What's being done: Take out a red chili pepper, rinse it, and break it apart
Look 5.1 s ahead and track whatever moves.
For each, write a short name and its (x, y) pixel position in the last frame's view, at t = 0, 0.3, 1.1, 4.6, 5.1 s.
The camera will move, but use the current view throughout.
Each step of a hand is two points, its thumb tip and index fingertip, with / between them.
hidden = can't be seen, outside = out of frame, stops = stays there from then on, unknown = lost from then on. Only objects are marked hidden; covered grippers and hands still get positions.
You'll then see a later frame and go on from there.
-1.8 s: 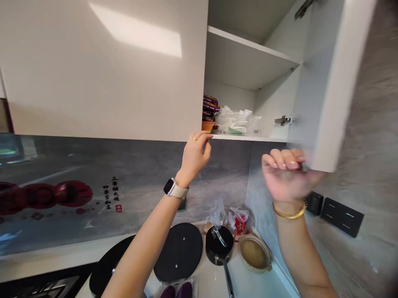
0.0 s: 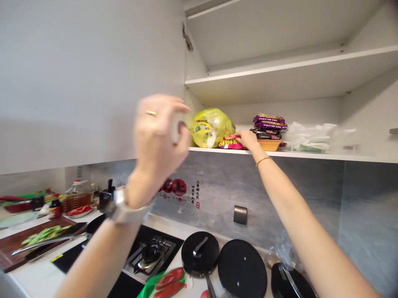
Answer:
beige cabinet door: (87, 83) (126, 97) (126, 97) (126, 97) hidden
red and pink sausage package: (231, 143) (239, 140) (237, 141) hidden hidden
ham sausage stick: hidden hidden hidden (132, 255) outside
left hand: (183, 125)/(192, 117) (224, 137)/(229, 138) (229, 133)/(230, 135) (131, 253)/(145, 243) outside
right hand: (236, 138)/(233, 137) (246, 132)/(241, 132) (241, 136)/(235, 130) (161, 261)/(156, 250) outside

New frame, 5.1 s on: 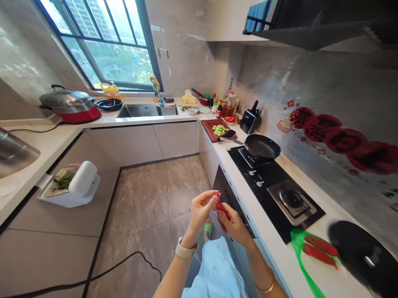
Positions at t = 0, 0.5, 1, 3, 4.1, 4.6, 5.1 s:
ham sausage stick: (219, 204) (175, 131) (150, 106) stops
black-handled scissors: (185, 108) (185, 108) (185, 108) (185, 108) hidden (161, 105) (160, 104)
left hand: (218, 196)/(218, 192) (170, 126)/(171, 126) (147, 101)/(149, 104) (155, 106)/(155, 107) (155, 105)/(155, 106) stops
right hand: (220, 211)/(215, 213) (175, 133)/(174, 134) (154, 108)/(154, 110) (162, 99)/(160, 100) unknown

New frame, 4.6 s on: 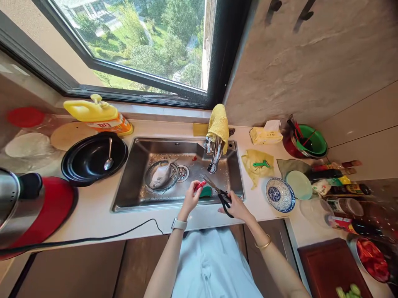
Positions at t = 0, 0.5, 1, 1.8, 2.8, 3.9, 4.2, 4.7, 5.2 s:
ham sausage stick: (199, 187) (197, 188) (198, 188) (201, 188) (212, 191) (203, 187) (207, 190) (191, 199) outside
black-handled scissors: (220, 195) (219, 198) (217, 199) (220, 205) (253, 173) (254, 178) stops
left hand: (202, 187)/(201, 185) (201, 188)/(201, 186) (202, 188)/(201, 186) (201, 190)/(201, 188) (214, 193)/(214, 189) (202, 189)/(202, 183) (208, 192)/(208, 187) (188, 198)/(186, 192) outside
right hand: (219, 211)/(228, 200) (217, 214)/(226, 203) (216, 212)/(226, 207) (217, 212)/(227, 212) (246, 180)/(249, 178) (209, 187)/(207, 186) (213, 189)/(211, 188) (214, 195)/(212, 192) outside

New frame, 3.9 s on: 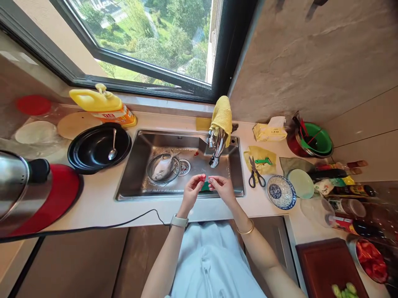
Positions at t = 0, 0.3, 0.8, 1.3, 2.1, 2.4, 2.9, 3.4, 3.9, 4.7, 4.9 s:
ham sausage stick: (204, 180) (208, 182) (192, 191) outside outside outside outside (335, 276) (345, 283) (359, 295) (359, 294)
left hand: (203, 182)/(204, 177) (209, 185)/(209, 180) (189, 190)/(187, 185) outside outside outside outside (340, 283)/(335, 271) (350, 286)/(342, 274) outside/(361, 294) outside/(360, 293)
right hand: (210, 180)/(208, 179) (214, 182)/(212, 181) (214, 188)/(213, 185) outside outside outside outside outside outside outside outside

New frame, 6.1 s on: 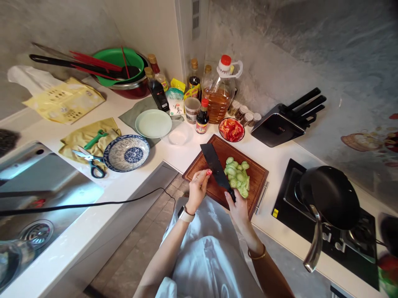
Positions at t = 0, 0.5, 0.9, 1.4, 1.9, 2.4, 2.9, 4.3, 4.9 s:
ham sausage stick: (208, 174) (204, 174) (218, 178) (227, 183) (224, 191) (226, 198) (227, 193) (227, 175) (215, 183)
black cleaver: (215, 166) (249, 166) (254, 175) stops
left hand: (208, 177)/(211, 171) (201, 173)/(201, 166) (213, 178)/(212, 172) (225, 186)/(223, 180) (215, 193)/(220, 192) (217, 202)/(221, 202) (220, 187)/(219, 195) (206, 171)/(209, 171) (203, 167)/(207, 172)
right hand: (226, 194)/(227, 189) (252, 188)/(255, 185) (253, 191)/(256, 190) (230, 190)/(229, 180) (229, 191)/(224, 186) (230, 197)/(225, 193) (226, 201)/(224, 190) (231, 170)/(228, 170) (215, 182)/(215, 180)

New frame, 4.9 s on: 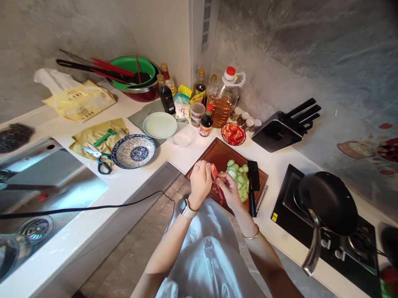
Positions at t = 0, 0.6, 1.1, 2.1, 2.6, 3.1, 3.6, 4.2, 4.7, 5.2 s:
ham sausage stick: (217, 180) (218, 180) (225, 176) (229, 174) (238, 176) (249, 170) (245, 172) (129, 264) hidden outside
red plastic sausage wrapper: hidden hidden (221, 176) (226, 178) (230, 184) (227, 188) (208, 178) outside hidden hidden
left hand: (207, 165)/(211, 170) (207, 164)/(208, 173) (214, 166)/(217, 177) (223, 177)/(220, 186) (222, 188)/(220, 197) (213, 197)/(211, 206) (191, 179)/(195, 182) outside unknown
right hand: (217, 179)/(217, 178) (219, 177)/(217, 176) (228, 173)/(221, 183) (233, 168)/(228, 169) (248, 163)/(242, 170) (270, 157)/(259, 163) (255, 148)/(250, 156) (97, 267)/(117, 258) unknown

